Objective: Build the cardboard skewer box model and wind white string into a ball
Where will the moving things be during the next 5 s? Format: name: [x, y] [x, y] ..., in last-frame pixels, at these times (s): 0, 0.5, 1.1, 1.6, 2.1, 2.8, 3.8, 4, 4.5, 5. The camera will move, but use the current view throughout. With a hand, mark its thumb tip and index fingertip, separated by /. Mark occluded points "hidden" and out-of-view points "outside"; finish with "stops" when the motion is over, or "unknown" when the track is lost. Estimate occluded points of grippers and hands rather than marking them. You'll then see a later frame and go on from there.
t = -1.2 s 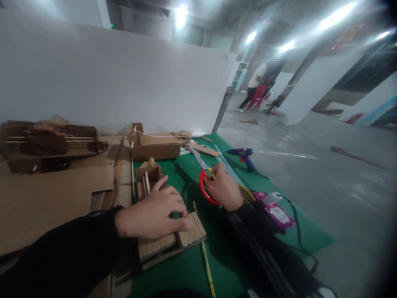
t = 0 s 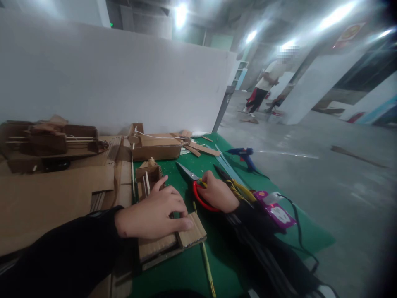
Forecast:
right hand: [199, 186]/[203, 182] [202, 188]/[203, 185] [193, 185]/[194, 191] [189, 192]/[188, 197] stops

